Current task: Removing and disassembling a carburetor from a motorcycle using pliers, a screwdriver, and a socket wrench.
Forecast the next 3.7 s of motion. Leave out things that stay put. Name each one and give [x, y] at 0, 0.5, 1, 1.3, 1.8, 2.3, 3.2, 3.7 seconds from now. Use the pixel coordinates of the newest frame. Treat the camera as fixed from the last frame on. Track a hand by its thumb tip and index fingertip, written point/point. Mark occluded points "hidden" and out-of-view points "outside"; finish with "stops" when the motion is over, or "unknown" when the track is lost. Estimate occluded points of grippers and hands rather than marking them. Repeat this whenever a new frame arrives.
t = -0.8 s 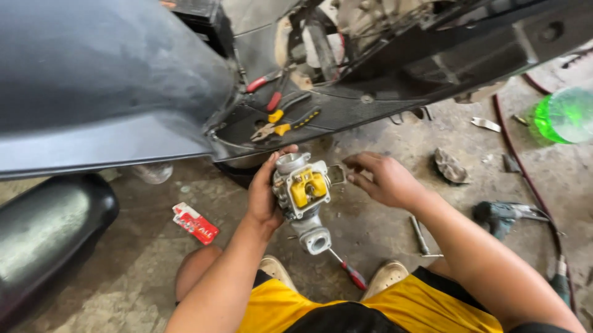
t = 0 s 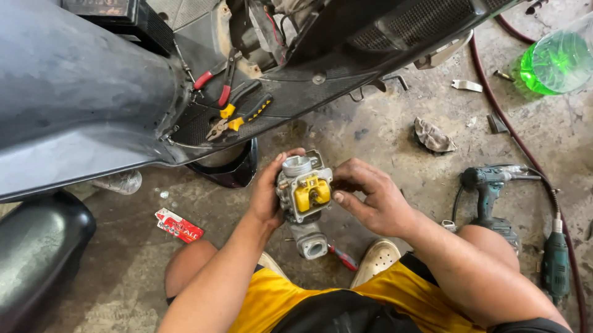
silver carburetor with yellow float: [306, 201] [299, 188] [299, 182] [300, 183] [300, 186] [300, 186] [276, 171] [295, 166]
left hand: [282, 155]/[302, 149] [284, 151]/[311, 160] [282, 151]/[309, 158] [276, 150]/[309, 157] [265, 145]/[297, 151] [266, 148]/[291, 152] [226, 150]/[250, 142] [236, 151]/[263, 141]
right hand: [333, 191]/[328, 182] [333, 178]/[323, 168] [334, 179]/[324, 165] [335, 179]/[325, 166] [331, 184]/[321, 170] [332, 187]/[321, 174] [324, 247]/[303, 165] [311, 213]/[318, 161]

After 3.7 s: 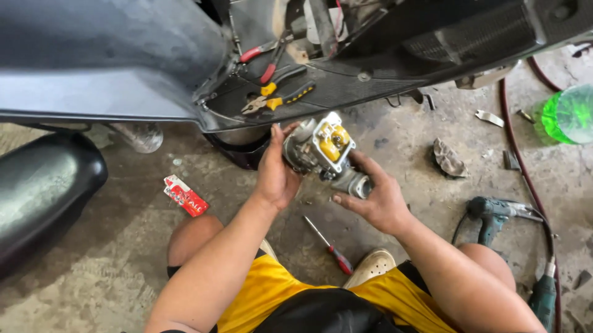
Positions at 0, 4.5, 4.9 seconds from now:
silver carburetor with yellow float: [326, 153] [301, 287] [273, 188]
red-handled screwdriver: [332, 249] [560, 291] [371, 221]
left hand: [275, 126]/[300, 123] [305, 243]/[293, 249] [250, 152]/[268, 155]
right hand: [332, 202]/[348, 153] [589, 210]/[546, 203] [328, 219]/[335, 216]

